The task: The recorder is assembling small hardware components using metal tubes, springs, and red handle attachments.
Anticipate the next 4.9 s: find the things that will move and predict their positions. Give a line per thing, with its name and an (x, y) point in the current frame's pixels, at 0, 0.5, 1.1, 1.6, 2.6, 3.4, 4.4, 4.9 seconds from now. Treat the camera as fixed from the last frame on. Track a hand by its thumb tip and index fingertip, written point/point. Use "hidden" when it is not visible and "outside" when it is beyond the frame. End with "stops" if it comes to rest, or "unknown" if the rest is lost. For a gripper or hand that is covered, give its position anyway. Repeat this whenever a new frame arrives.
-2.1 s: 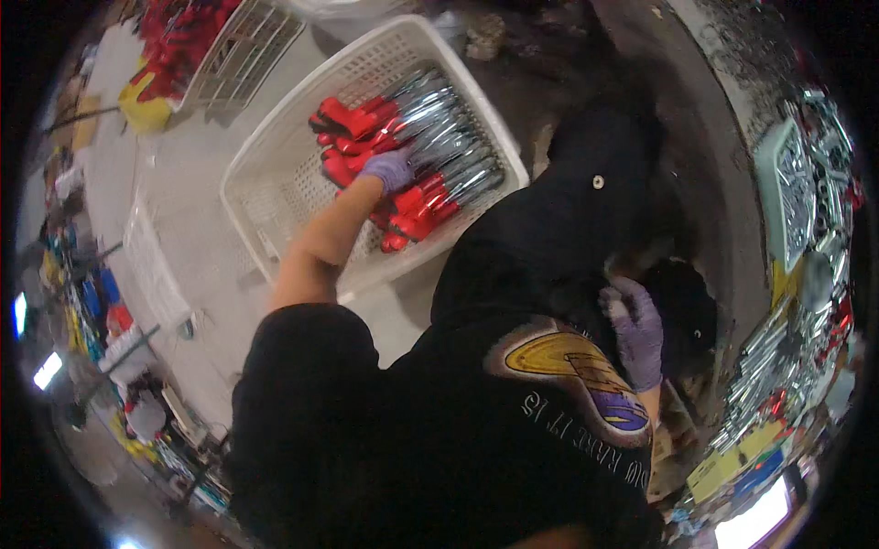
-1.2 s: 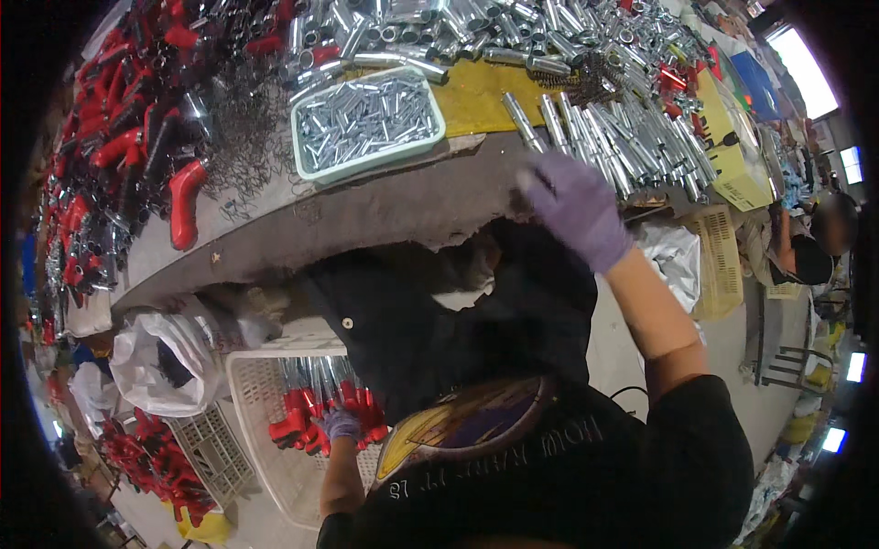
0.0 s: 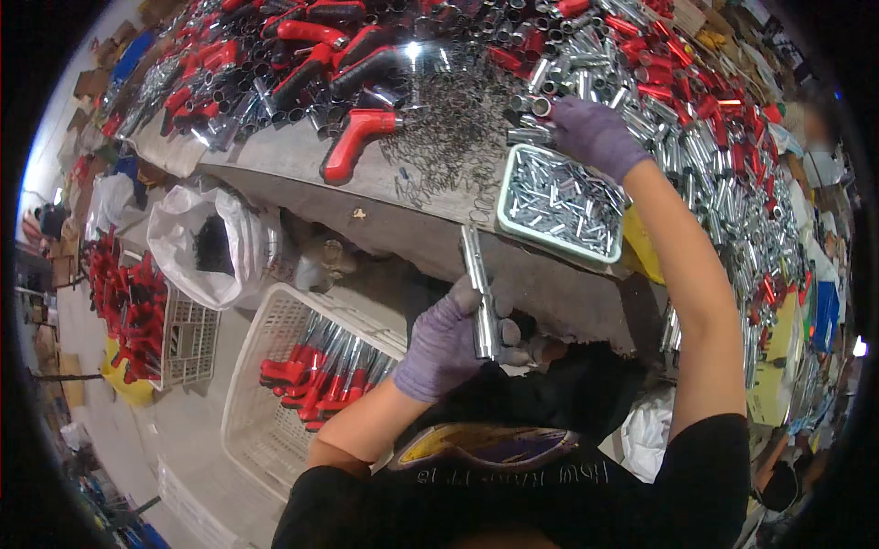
slotted steel inner tube: (479, 292) (451, 248) (465, 220) (469, 219) (422, 175) (498, 270) (551, 379) hidden
chrome outer sleeve: hidden hidden hidden hidden hidden (614, 254) (604, 341) (556, 366)
left hand: (473, 290)/(500, 271) (436, 254)/(461, 229) (459, 242)/(468, 225) (457, 245)/(465, 222) (416, 201)/(405, 184) (489, 271)/(497, 269) (573, 352)/(583, 362) (559, 386)/(568, 349)
right hand: (558, 138)/(552, 123) (569, 144)/(557, 135) (531, 106)/(527, 91) (505, 106)/(506, 96) (375, 87)/(390, 78) (627, 245)/(622, 214) (639, 285)/(645, 266) (570, 321)/(576, 305)

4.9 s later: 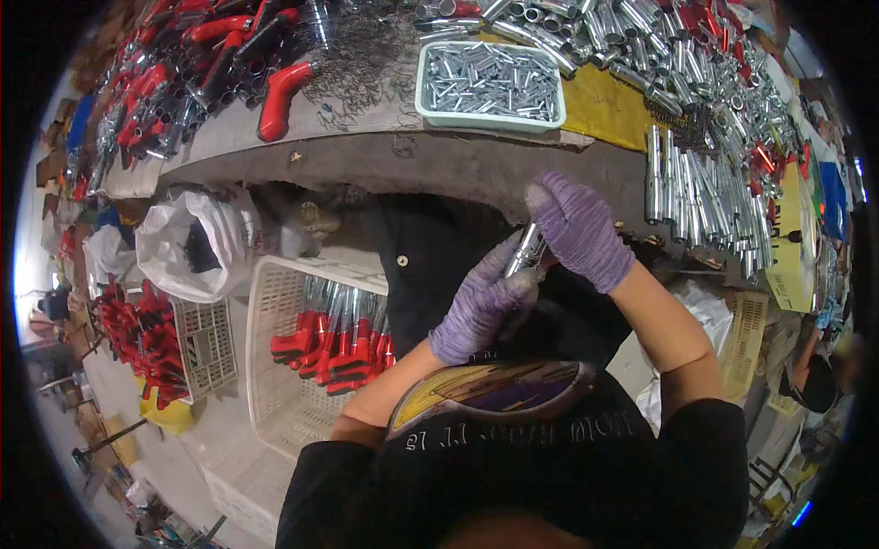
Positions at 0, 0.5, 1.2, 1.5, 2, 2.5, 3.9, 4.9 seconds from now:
chrome outer sleeve: (526, 254) (491, 197) (492, 202) (498, 204) (523, 274) (534, 228) (521, 183) (510, 207)
left hand: (526, 271)/(537, 234) (488, 237)/(496, 207) (490, 243)/(499, 208) (504, 239)/(505, 205) (527, 301)/(519, 253) (514, 250)/(504, 213) (496, 165)/(484, 155) (509, 243)/(513, 205)
right hand: (529, 202)/(535, 186) (506, 75)/(499, 61) (513, 209)/(510, 188) (513, 236)/(514, 213) (549, 286)/(541, 244) (572, 251)/(572, 209) (548, 203)/(549, 167) (453, 16)/outside

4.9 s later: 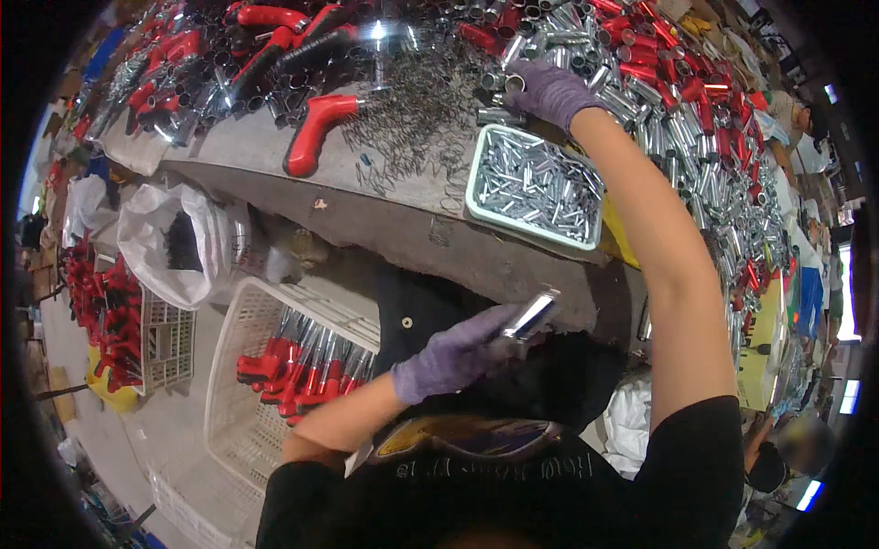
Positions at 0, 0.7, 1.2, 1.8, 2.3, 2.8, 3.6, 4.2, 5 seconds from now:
slotted steel inner tube: hidden hidden hidden hidden hidden hidden hidden (527, 213) (563, 241)
chrome outer sleeve: (529, 317) (455, 348) (535, 351) (405, 199) (402, 195) (399, 192) (459, 142) (516, 133) (559, 153)
red metal sleeve: hidden (584, 186) (588, 318) (438, 167) (413, 188) (427, 158) (470, 79) (506, 69) (557, 87)
dark coil spring: hidden hidden hidden hidden hidden hidden (538, 118) (578, 168) (606, 203)
left hand: (523, 352)/(530, 313) (450, 358)/(471, 356) (537, 383)/(541, 344) (449, 220)/(425, 153) (423, 214)/(403, 171) (430, 200)/(404, 149) (503, 145)/(488, 125) (556, 134)/(550, 135) (603, 170)/(588, 160)
right hand: (508, 90)/(517, 71) (616, 193)/(598, 162) (605, 328)/(602, 287) (478, 57)/(464, 44) outside (578, 97)/(579, 90) (576, 137)/(568, 137) (606, 175)/(600, 163) (628, 219)/(622, 217)

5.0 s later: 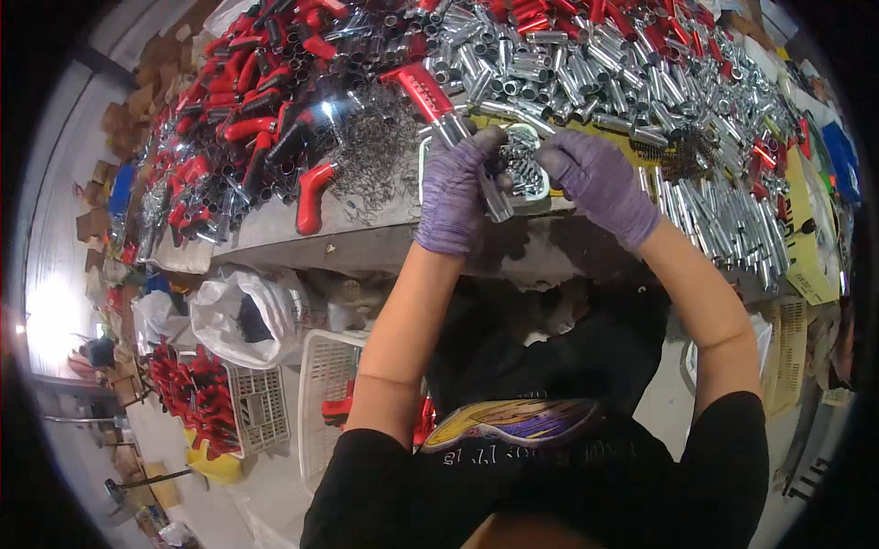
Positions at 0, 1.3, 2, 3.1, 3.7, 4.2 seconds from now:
slotted steel inner tube: (497, 203) (503, 260) (517, 252) hidden hidden hidden
chrome outer sleeve: (456, 137) (498, 187) (497, 184) (488, 187) (453, 92) (455, 118)
red metal sleeve: (424, 92) (495, 137) (480, 130) (476, 139) (448, 49) (473, 80)
dark coil spring: (519, 154) (530, 195) (561, 209) (537, 212) (530, 219) (603, 106)
left hand: (495, 130)/(488, 128) (522, 188)/(517, 184) (533, 188)/(511, 170) (524, 186)/(498, 175) (475, 100)/(456, 89) (484, 118)/(450, 98)
right hand: (540, 157)/(548, 158) (548, 203)/(553, 187) (573, 227)/(578, 201) (562, 231)/(557, 210) (567, 241)/(555, 222) (600, 98)/(589, 85)

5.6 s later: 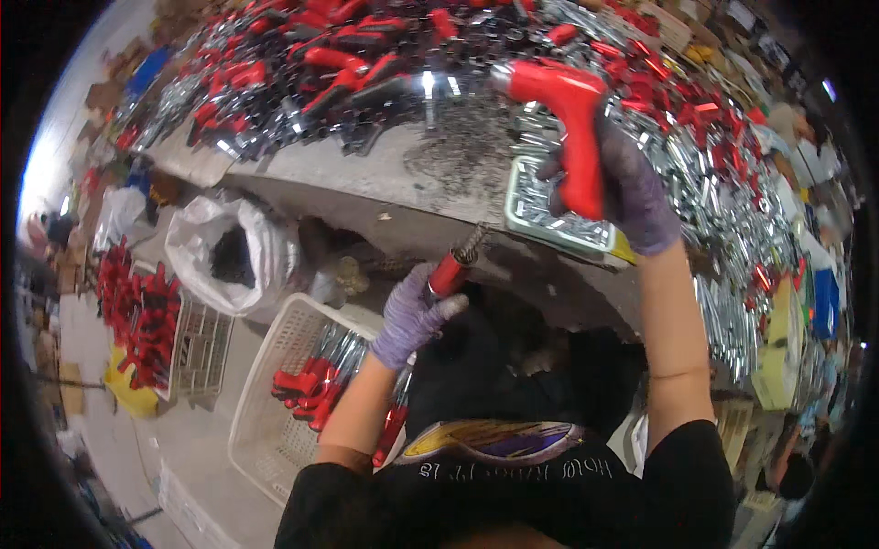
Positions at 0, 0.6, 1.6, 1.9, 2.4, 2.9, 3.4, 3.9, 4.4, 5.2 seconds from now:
chrome outer sleeve: (430, 295) (597, 273) (606, 294) (609, 295) (608, 295) (599, 287) (604, 285) (600, 289) (595, 301) (590, 284)
red metal sleeve: (450, 272) (630, 274) (644, 307) (647, 304) (644, 305) (640, 292) (640, 292) (637, 295) (629, 312) (627, 301)
dark coil spring: (474, 242) (660, 274) hidden hidden hidden hidden hidden hidden hidden hidden
red pistol-grip handle: (573, 121) (738, 291) (690, 332) (697, 325) (696, 319) (695, 304) (696, 308) (694, 306) (680, 349) (672, 345)
left hand: (464, 301)/(445, 272) (613, 305)/(615, 259) (612, 322)/(608, 293) (612, 310)/(610, 287) (614, 313)/(619, 280) (603, 306)/(606, 275) (607, 301)/(609, 270) (605, 308)/(611, 275) (594, 313)/(604, 286) (578, 298)/(599, 273)
right hand: (614, 139)/(559, 104) (738, 317)/(740, 271) (683, 351)/(694, 313) (687, 337)/(693, 312) (690, 334)/(695, 302) (684, 323)/(692, 291) (687, 326)/(695, 288) (683, 321)/(689, 292) (674, 327)/(674, 307) (677, 337)/(690, 309)

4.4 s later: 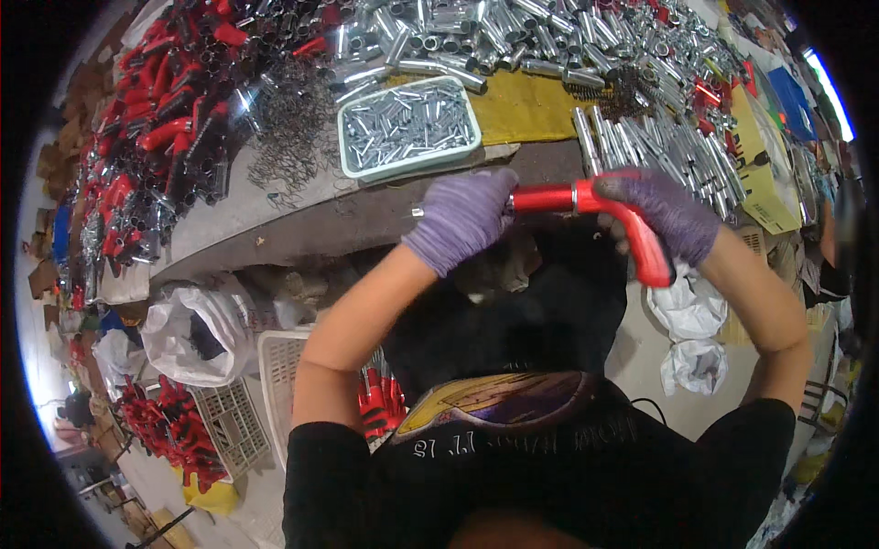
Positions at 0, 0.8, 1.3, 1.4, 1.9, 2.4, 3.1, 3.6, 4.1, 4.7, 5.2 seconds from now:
slotted steel inner tube: (419, 213) hidden hidden hidden hidden (305, 188) (461, 182) (449, 220) (423, 266) (489, 201) (524, 178)
chrome outer sleeve: (503, 203) (488, 188) (481, 215) (484, 223) (420, 281) (374, 235) (467, 208) (460, 236) (444, 265) (483, 226) (508, 202)
red metal sleeve: (543, 200) (534, 189) (522, 218) (525, 225) (471, 285) (426, 263) (483, 238) hidden hidden hidden hidden
red pistol-grip handle: (628, 220) (620, 217) (596, 231) (601, 234) (559, 293) (491, 299) (492, 255) hidden hidden (478, 264) (471, 270)
left hand: (507, 217)/(506, 183) (483, 210)/(492, 171) (483, 222)/(499, 190) (487, 232)/(505, 201) (425, 263)/(416, 256) (338, 212)/(360, 188) (504, 215)/(495, 213) (502, 240)/(484, 235) (486, 264)/(477, 263) (496, 214)/(493, 203) (520, 217)/(512, 190)
right hand: (599, 200)/(596, 172) (614, 208)/(620, 166) (599, 254)/(584, 218) (596, 256)/(581, 221) (561, 344)/(543, 301) (502, 314)/(487, 282) (523, 192)/(522, 187) (712, 146)/(709, 132) (680, 61)/(680, 60) (671, 39)/(659, 32) (556, 152)/(546, 139)

